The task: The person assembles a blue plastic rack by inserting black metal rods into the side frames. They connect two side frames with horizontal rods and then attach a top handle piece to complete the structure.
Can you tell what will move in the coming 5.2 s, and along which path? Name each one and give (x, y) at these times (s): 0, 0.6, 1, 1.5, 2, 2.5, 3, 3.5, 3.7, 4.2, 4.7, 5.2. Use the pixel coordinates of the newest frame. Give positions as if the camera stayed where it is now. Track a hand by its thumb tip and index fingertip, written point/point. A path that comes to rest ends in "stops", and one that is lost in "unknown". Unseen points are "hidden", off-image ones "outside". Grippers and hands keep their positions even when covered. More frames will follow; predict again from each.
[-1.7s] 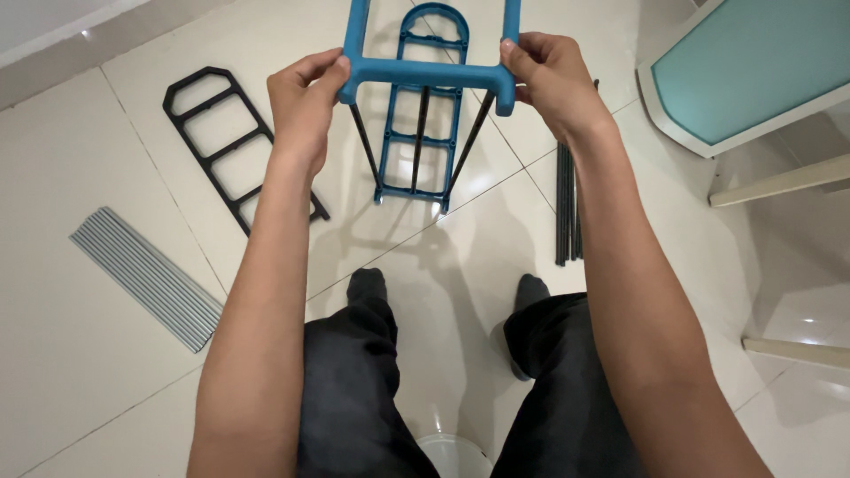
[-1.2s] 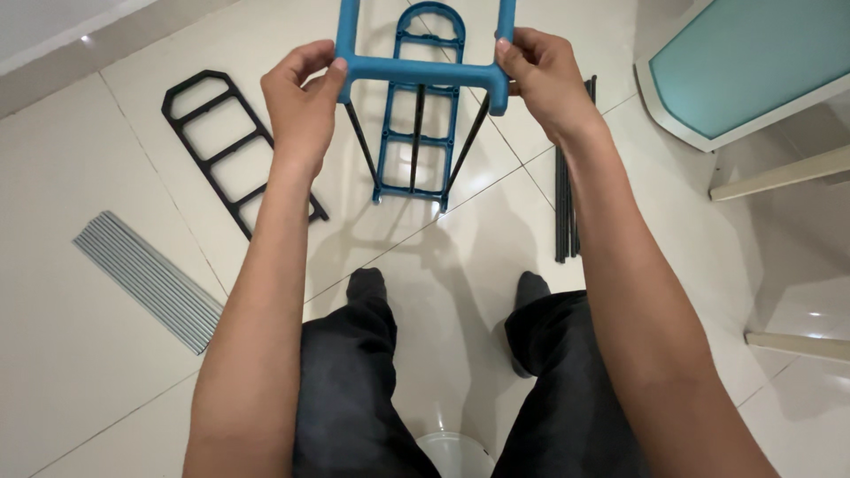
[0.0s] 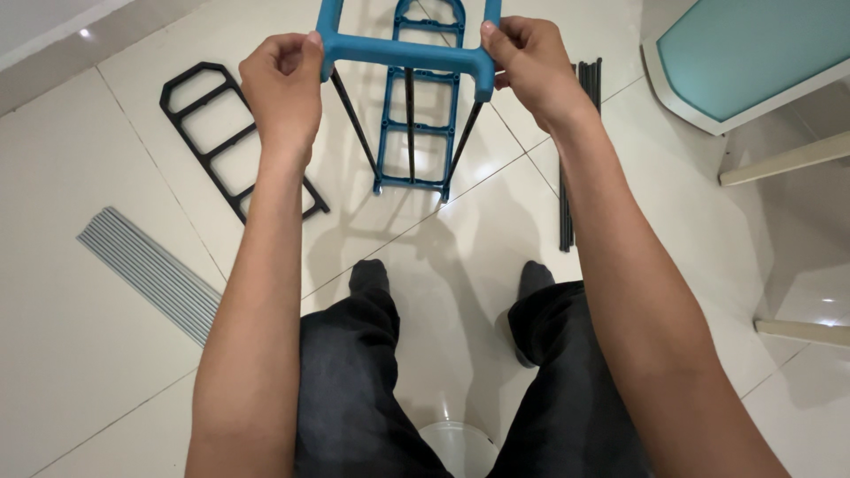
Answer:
left hand: (313, 35)/(315, 42) (313, 39)/(318, 39) (315, 36)/(315, 42) (322, 45)/(300, 41) (321, 40)/(302, 42) (328, 36)/(321, 43) (330, 73)/(321, 36) (329, 63)/(311, 35) (332, 64)/(320, 40) (338, 68)/(328, 38) (319, 56)/(323, 37) (325, 38)/(317, 37)
right hand: (484, 25)/(478, 41) (486, 21)/(481, 46) (485, 18)/(486, 48) (485, 30)/(480, 35) (486, 35)/(478, 58) (490, 38)/(478, 51) (496, 23)/(486, 46) (483, 40)/(476, 42) (483, 38)/(478, 40) (491, 35)/(488, 48) (493, 36)/(490, 46) (489, 33)/(483, 36)

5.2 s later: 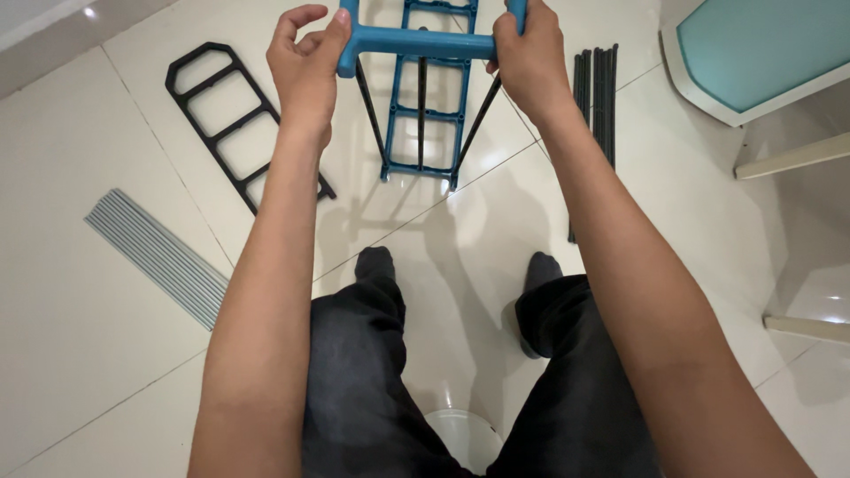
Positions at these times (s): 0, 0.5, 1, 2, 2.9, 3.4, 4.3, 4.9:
left hand: (336, 19)/(327, 17) (382, 80)/(391, 80) (429, 54)/(433, 42) (426, 48)/(436, 67) (304, 43)/(318, 51) (375, 27)/(358, 42) (358, 50)/outside (335, 12)/(345, 19)
right hand: (506, 16)/(499, 19) (505, 11)/(499, 21) (494, 6)/(494, 20) (493, 2)/(492, 25) (512, 4)/(501, 18) (520, 7)/(507, 27) (505, 9)/(498, 31) (501, 5)/(494, 29)

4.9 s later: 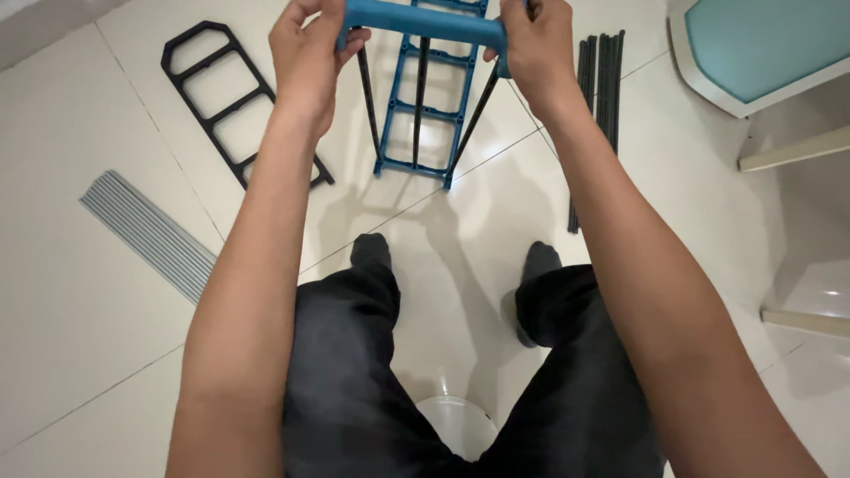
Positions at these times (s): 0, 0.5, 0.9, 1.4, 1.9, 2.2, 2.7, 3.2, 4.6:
blue plastic side frame: (424, 19) (416, 23) (429, 37) (430, 43) (434, 47) (427, 51) (443, 54) (416, 46) outside
blue plastic side frame: (433, 69) (433, 69) (433, 69) (433, 69) (433, 69) (433, 69) (433, 69) (433, 69) (459, 68)
left hand: outside/(343, 4) (335, 3)/(345, 8) (382, 5)/outside (424, 27)/(393, 3) (428, 24)/outside (430, 37)/outside unknown
right hand: outside/(498, 14) outside/(486, 22) (491, 20)/(484, 37) (487, 24)/(480, 44) (487, 21)/(480, 38) outside (497, 10)/(489, 33) (490, 4)/(479, 12) (454, 163)/(471, 163)

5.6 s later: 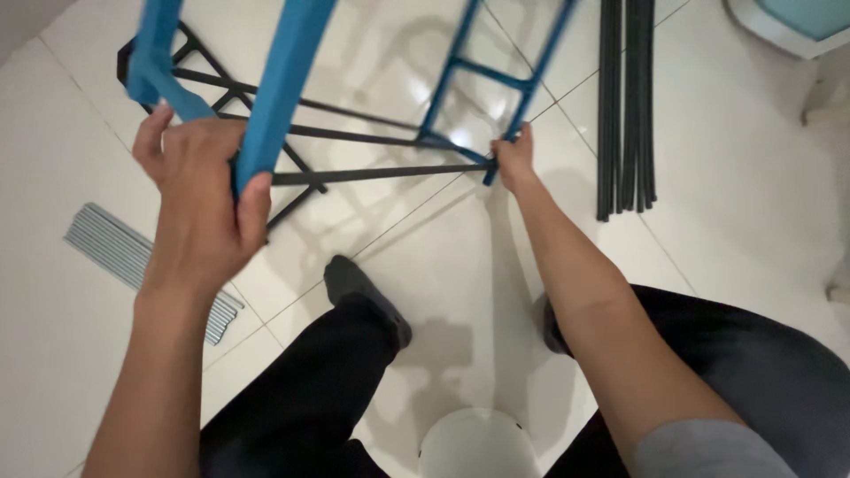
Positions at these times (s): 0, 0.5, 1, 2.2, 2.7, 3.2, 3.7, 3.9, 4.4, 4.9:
blue plastic side frame: (226, 73) (224, 73) (200, 25) (177, 65) (146, 29) (157, 46) (168, 81) (164, 89) (159, 71) (176, 79)
blue plastic side frame: (502, 46) (633, 2) outside (649, 26) outside outside (589, 7) (581, 7) (594, 5) (584, 9)
black metal rod: (382, 173) (385, 183) (400, 199) (391, 232) (367, 218) (364, 219) (356, 216) (351, 216) (358, 201) (386, 180)
black metal rod: (339, 135) (372, 143) (393, 160) (386, 190) (362, 171) (362, 168) (354, 165) (352, 164) (361, 147) (382, 130)
black metal rod: (319, 106) (370, 98) (392, 121) (388, 139) (361, 120) (359, 119) (349, 120) (346, 119) (353, 104) (373, 92)
left hand: (264, 170)/(257, 144) (237, 192)/(225, 168) (274, 213)/(269, 197) (200, 105)/(135, 68) (172, 84)/(149, 69) (176, 101)/(161, 91) (164, 122)/(142, 110) (169, 124)/(142, 113) (186, 121)/(165, 126) (248, 154)/(222, 157)
right hand: (494, 144)/(509, 123) (547, 141)/(588, 117) (546, 162)/(566, 156) (633, 85)/(677, 55) (647, 71)/(707, 21) (596, 62)/(621, 31) (616, 36)/(646, 15) (610, 40)/(644, 8) (624, 72)/(654, 42) (608, 103)/(660, 52)

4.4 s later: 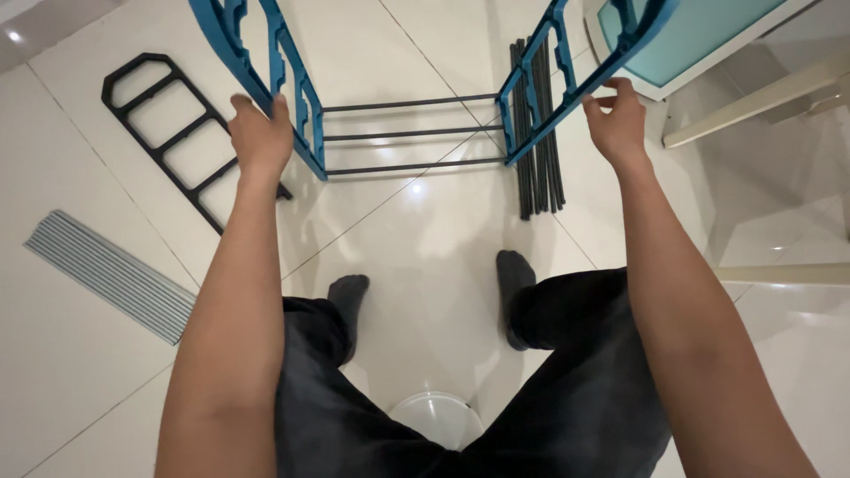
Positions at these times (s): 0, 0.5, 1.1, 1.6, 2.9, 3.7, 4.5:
blue plastic side frame: (270, 60) (267, 73) (238, 64) (234, 54) (290, 37) (323, 60) (323, 60)
blue plastic side frame: (574, 56) (563, 63) (533, 78) (512, 82) (465, 108) (348, 10) (369, 38)
black metal rod: (414, 166) (416, 170) (396, 178) (376, 175) (389, 221) hidden hidden
black metal rod: (413, 133) (412, 136) (401, 144) (383, 140) (424, 194) (373, 123) (373, 123)
black metal rod: (410, 102) (409, 108) (401, 112) (393, 111) (462, 176) (411, 114) (411, 114)
left hand: (280, 99)/(252, 104) (308, 139)/(277, 144) (323, 128)/(296, 98) (487, 199)/(464, 157) (390, 66)/(383, 41) (306, 77)/(268, 46) (314, 51)/(285, 17)
right hand: (589, 100)/(605, 86) (579, 121)/(608, 93) (525, 126)/(535, 108) (497, 154)/(491, 141) (500, 170)/(505, 184) (426, 38)/(436, 37) (425, 16)/(431, 14)

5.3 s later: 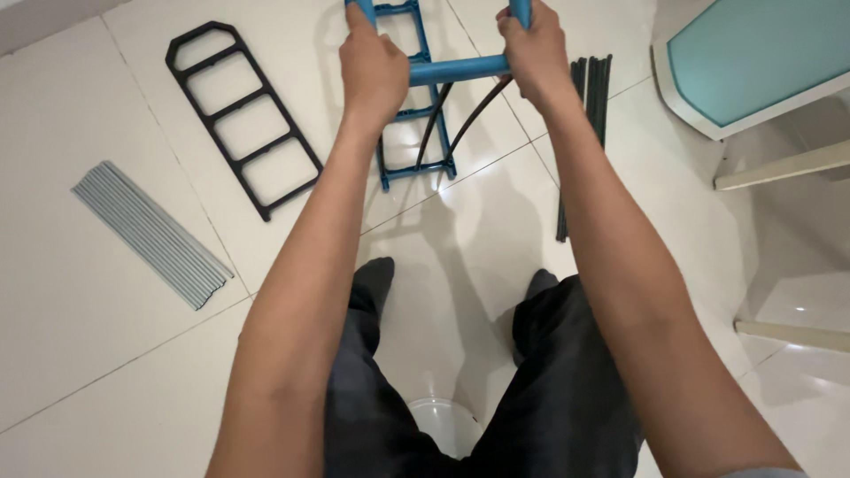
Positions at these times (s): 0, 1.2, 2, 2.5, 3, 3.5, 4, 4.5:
blue plastic side frame: (402, 64) (396, 67) (370, 26) (406, 3) outside outside outside (416, 60)
blue plastic side frame: (445, 37) (442, 4) (479, 43) (493, 58) (503, 54) (505, 114) (574, 94) (592, 137)
black metal rod: hidden hidden hidden (383, 127) (398, 101) (395, 109) (429, 124) (450, 160)
black metal rod: (430, 125) (438, 129) (451, 156) (426, 141) (446, 146) (428, 100) (456, 101) (474, 133)
black metal rod: (475, 114) (486, 118) (478, 147) (459, 139) (475, 129) (464, 115) (492, 85) (502, 114)
left hand: (384, 44)/(355, 2) (396, 52)/(393, 48) (429, 142)/(413, 119) (410, 176)/(395, 157) (453, 100)/(433, 66) (445, 135)/(440, 119) (521, 154)/(506, 136) (447, 113)/(446, 96)
right hand: (508, 22)/(502, 25) (511, 11)/outside (535, 10)/outside (562, 49)/(594, 1) (546, 104)/(567, 56) (578, 94)/(589, 74) (558, 63)/(595, 53) (619, 99)/(616, 95)

